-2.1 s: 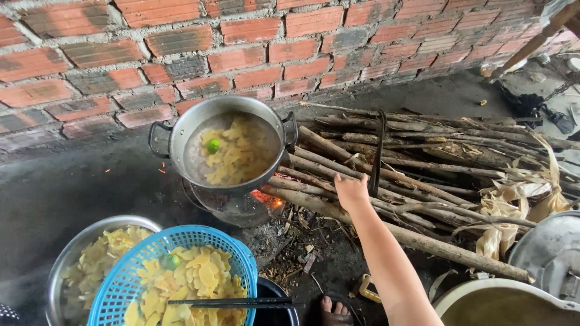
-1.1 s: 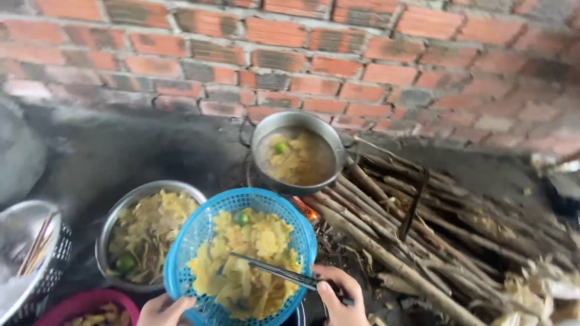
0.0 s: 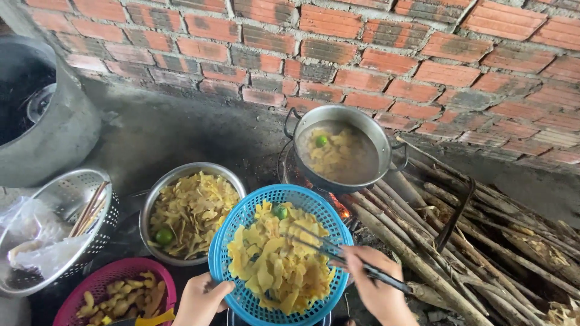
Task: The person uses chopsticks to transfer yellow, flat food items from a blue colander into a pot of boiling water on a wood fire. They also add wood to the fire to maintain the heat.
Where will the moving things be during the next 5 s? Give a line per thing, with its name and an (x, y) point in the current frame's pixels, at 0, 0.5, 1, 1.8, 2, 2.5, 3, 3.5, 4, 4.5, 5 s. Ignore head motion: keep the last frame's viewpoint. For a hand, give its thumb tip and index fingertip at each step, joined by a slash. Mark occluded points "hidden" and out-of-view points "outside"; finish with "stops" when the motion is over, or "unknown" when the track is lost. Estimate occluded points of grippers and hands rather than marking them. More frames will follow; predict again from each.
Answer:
blue plastic colander: (279, 255) (274, 256) (276, 254) (267, 251) (266, 249) (271, 251) (275, 242) (274, 244) (279, 251) (279, 255) (254, 234)
pair of black chopsticks: (346, 258) (286, 286) (314, 284) (347, 275) (323, 287) (291, 293) (293, 288) (317, 280) (302, 266) (324, 258) (439, 187)
left hand: (232, 280)/(227, 287) (230, 280)/(217, 292) (228, 278)/(215, 287) (220, 279)/(203, 287) (219, 278)/(200, 288) (222, 277)/(215, 286) (222, 271)/(217, 279) (225, 273)/(216, 283) (226, 280)/(207, 291) (225, 282)/(215, 288) (208, 265)/(210, 268)
right hand: (349, 256)/(342, 248) (295, 308)/(286, 289) (320, 294)/(305, 279) (350, 282)/(343, 269) (318, 296)/(315, 275) (308, 322)/(299, 301) (310, 312)/(299, 287) (318, 278)/(326, 295) (309, 273)/(298, 257) (325, 258)/(320, 246) (450, 185)/(446, 175)

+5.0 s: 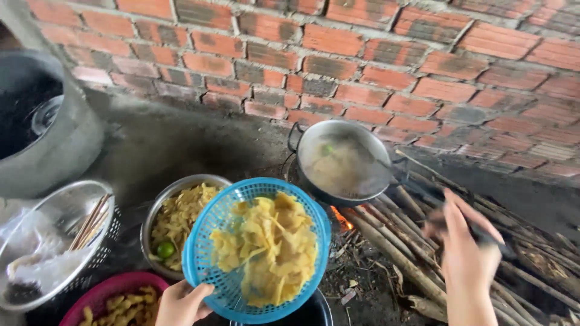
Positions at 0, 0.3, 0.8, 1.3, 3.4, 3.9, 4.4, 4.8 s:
blue plastic colander: (257, 250) (251, 244) (259, 238) (257, 228) hidden hidden hidden (266, 230)
pair of black chopsticks: (442, 206) (376, 181) (368, 165) (394, 164) (360, 158) (389, 165) (403, 188) (401, 196)
clump of yellow food slices: hidden hidden hidden hidden hidden (340, 156) (352, 164) (358, 170)
left hand: (211, 282)/(214, 285) (209, 284)/(212, 285) (216, 272)/(218, 283) (211, 258)/(214, 264) unknown
right hand: (452, 203)/(448, 193) (376, 176)/(380, 167) (378, 154)/(371, 173) (417, 155)/(399, 163) (361, 151)/(360, 158) (402, 160)/(394, 165) (417, 185)/(405, 184) (415, 195)/(404, 193)

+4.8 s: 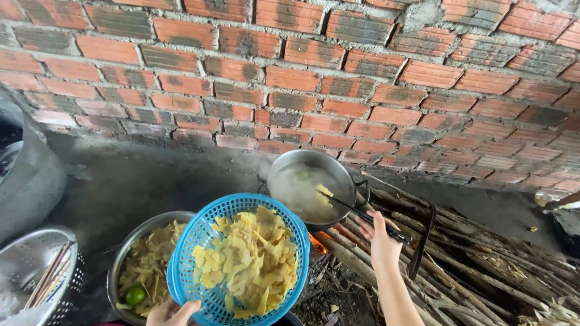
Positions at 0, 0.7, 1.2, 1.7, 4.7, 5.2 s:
pair of black chopsticks: (364, 216) (321, 253) (359, 208) (348, 218) (357, 196) (345, 209)
right hand: (376, 214)/(367, 213) (338, 250)/(334, 237) (353, 208)/(356, 199) (352, 210)/(348, 227) (363, 187)/(364, 186) (347, 204)/(349, 206)

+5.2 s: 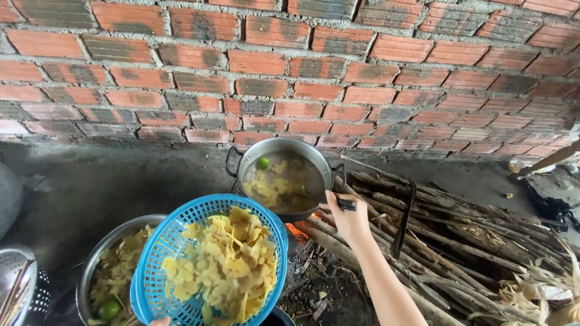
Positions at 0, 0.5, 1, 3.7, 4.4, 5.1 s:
pair of black chopsticks: (324, 200) (339, 198) (341, 197) (303, 192) (335, 199) (351, 203)
clump of yellow food slices: hidden hidden hidden (276, 185) (290, 181) (300, 175)
right hand: (326, 194)/(329, 196) (351, 190)/(340, 194) (358, 192)/(350, 195) (302, 186)/(303, 189) (346, 194)/(337, 196) (362, 200)/(351, 200)

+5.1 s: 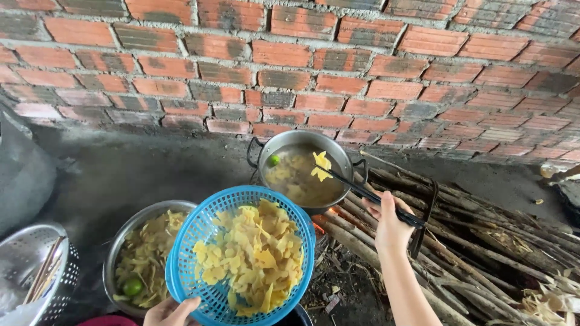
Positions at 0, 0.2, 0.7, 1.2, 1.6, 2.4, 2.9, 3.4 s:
pair of black chopsticks: (372, 197) (352, 218) (361, 193) (338, 195) (347, 194) (360, 208) (325, 176) (334, 175)
clump of yellow food slices: (321, 166) (279, 198) hidden hidden hidden hidden hidden hidden
right hand: (384, 194)/(372, 194) (361, 213)/(352, 218) (368, 195)/(370, 183) (336, 197)/(335, 192) (351, 190)/(349, 191) (369, 214)/(361, 203) (328, 168)/(328, 168) (339, 168)/(336, 173)

